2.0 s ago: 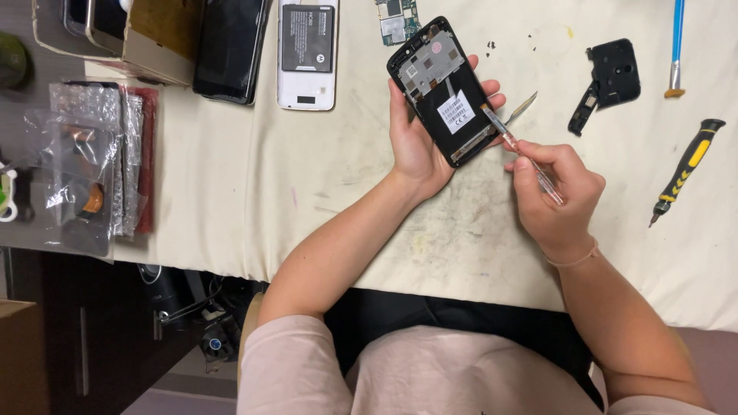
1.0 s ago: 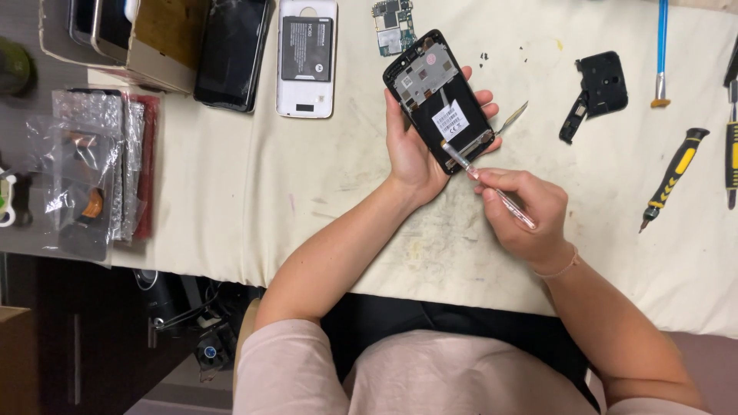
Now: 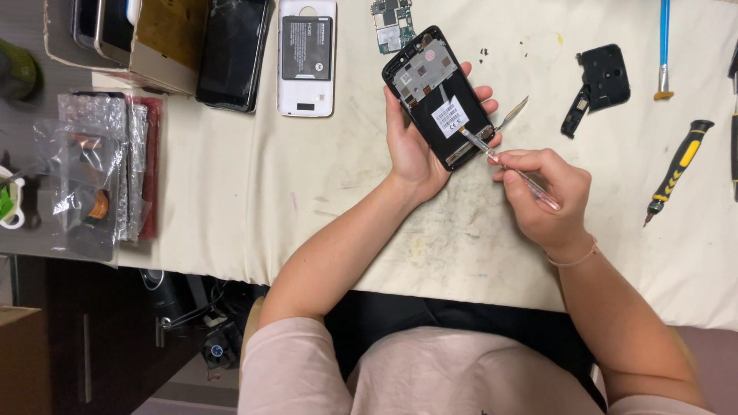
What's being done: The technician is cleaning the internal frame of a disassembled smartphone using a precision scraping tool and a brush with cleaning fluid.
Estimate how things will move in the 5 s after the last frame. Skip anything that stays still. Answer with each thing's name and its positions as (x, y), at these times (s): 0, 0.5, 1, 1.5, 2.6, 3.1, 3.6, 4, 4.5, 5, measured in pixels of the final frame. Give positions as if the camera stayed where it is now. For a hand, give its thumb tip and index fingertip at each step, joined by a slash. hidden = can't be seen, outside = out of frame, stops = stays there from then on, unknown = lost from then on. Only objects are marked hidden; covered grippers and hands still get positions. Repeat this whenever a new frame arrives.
small brush with clear pink handle: (510, 168) (518, 158) (521, 163) (514, 172) (505, 178) (523, 166) (517, 178) (517, 174) (512, 179) (502, 184)
right hand: (510, 169)/(506, 164) (516, 156)/(503, 145) (520, 160)/(510, 157) (514, 169)/(500, 168) (504, 176)/(490, 174) (524, 161)/(510, 158) (519, 173)/(503, 172) (519, 169)/(504, 166) (511, 174)/(497, 174) (490, 188)/(486, 176)

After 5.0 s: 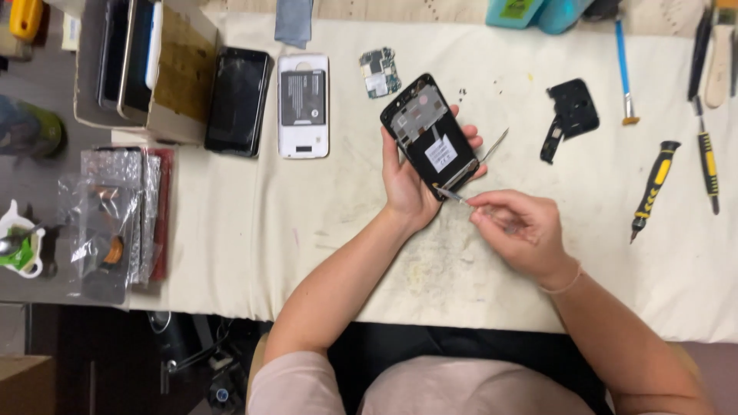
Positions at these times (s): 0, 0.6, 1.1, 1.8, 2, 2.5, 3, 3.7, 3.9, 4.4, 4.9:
black smartphone frame with attached blue board: (430, 136) (436, 139) (438, 139) (435, 140) (436, 141) (433, 139) (417, 142) stops
small brush with clear pink handle: (485, 213) (495, 206) (506, 194) (532, 177) (533, 178) (520, 189) (519, 198) (498, 210) (497, 213) (489, 224) (490, 221)
left hand: (378, 129)/(455, 109) (387, 131)/(464, 113) (389, 130)/(466, 113) (386, 127)/(465, 115) (395, 128)/(473, 123) (386, 129)/(469, 122) (365, 140)/(450, 121) stops
right hand: (476, 217)/(471, 206) (478, 205)/(469, 198) (491, 189)/(481, 187) (519, 170)/(511, 170) (521, 172)/(509, 172) (510, 181)/(499, 173) (514, 190)/(506, 178) (490, 207)/(482, 198) (492, 212)/(480, 202) (484, 222)/(473, 213) (482, 216)/(473, 209)

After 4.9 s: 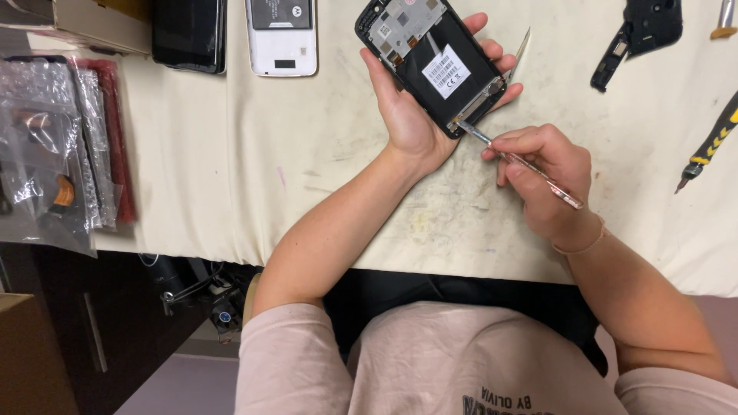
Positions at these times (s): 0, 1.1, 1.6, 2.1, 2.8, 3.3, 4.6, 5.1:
small brush with clear pink handle: (520, 165) (507, 173) (521, 163) (539, 146) (533, 156) (522, 168) (523, 170) (547, 151)
right hand: (512, 158)/(501, 148) (498, 171)/(484, 164) (512, 156)/(498, 152) (534, 142)/(521, 131) (530, 152)/(516, 146) (513, 161)/(500, 157) (515, 162)/(503, 160) (544, 147)/(528, 138)

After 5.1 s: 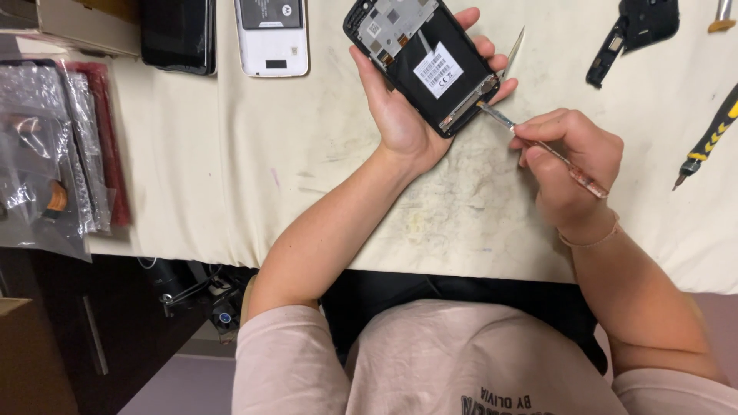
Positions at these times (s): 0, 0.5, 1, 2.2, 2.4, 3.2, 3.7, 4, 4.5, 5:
black smartphone frame with attached blue board: (422, 55) (424, 57) (424, 57) (412, 61) (439, 65) (437, 81) stops
small brush with clear pink handle: (541, 150) (552, 140) (546, 137) (566, 112) (560, 99) (586, 105) (576, 127) (579, 128) (590, 119) (601, 112)
left hand: (350, 47)/(473, 13) (351, 44)/(478, 16) (353, 43)/(480, 18) (345, 36)/(457, 31) (381, 36)/(431, 25) (433, 71)/(407, 42) (498, 132)/(514, 74) stops
right hand: (538, 145)/(522, 137) (548, 135)/(539, 125) (542, 132)/(533, 121) (564, 105)/(557, 97) (554, 100)/(551, 81) (570, 90)/(564, 93) (560, 126)/(549, 120) (563, 130)/(551, 121) (574, 122)/(562, 114) (585, 117)/(570, 105)

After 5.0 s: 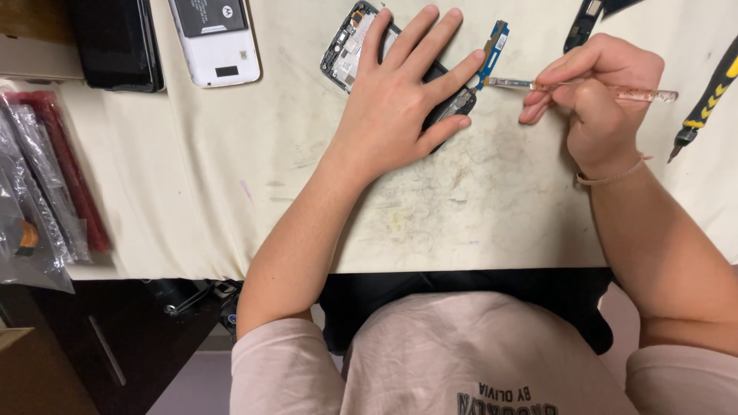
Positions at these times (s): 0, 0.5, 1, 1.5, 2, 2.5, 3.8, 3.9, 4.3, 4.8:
small brush with clear pink handle: (580, 89) (583, 80) (587, 64) (585, 63) (581, 68) (575, 80) (567, 78) (568, 77) (573, 69) (574, 60)
right hand: (563, 96)/(546, 84) (566, 83)/(549, 75) (577, 65)/(563, 56) (571, 62)/(559, 55) (566, 69)/(553, 63) (556, 81)/(543, 77) (550, 77)/(536, 71) (551, 78)/(539, 69) (558, 68)/(551, 58) (557, 58)/(551, 50)

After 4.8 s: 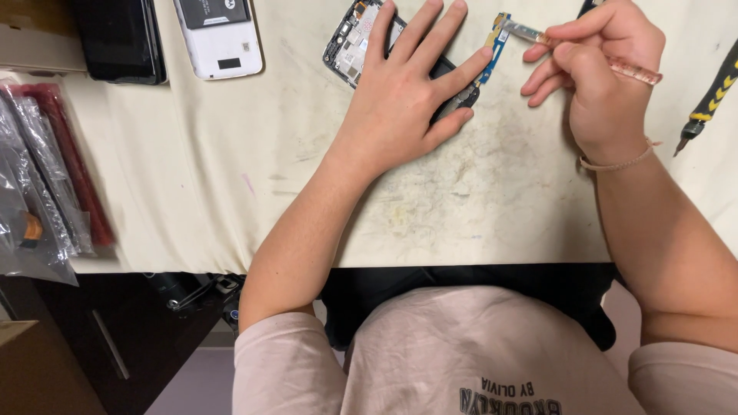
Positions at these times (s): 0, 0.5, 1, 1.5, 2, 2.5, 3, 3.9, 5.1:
black smartphone frame with attached blue board: (401, 65) (401, 65) (401, 65) (401, 65) (401, 65) (401, 65) (416, 75) (430, 77) (476, 124)
small brush with clear pink handle: (580, 51) (586, 48) (595, 47) (592, 60) (576, 82) (620, 40) outside outside hidden
left hand: (470, 111)/(492, 51) (470, 111)/(490, 52) (470, 112)/(493, 50) (471, 111)/(492, 48) (473, 112)/(487, 42) (379, 127)/outside (384, 132)/(355, 0) (404, 139)/(388, 1) (443, 84)/(435, 35)
right hand: (562, 49)/(557, 41) (571, 44)/(560, 37) (579, 47)/(575, 38) (574, 63)/(570, 59) (562, 91)/(552, 84) (585, 33)/(614, 6) outside outside outside

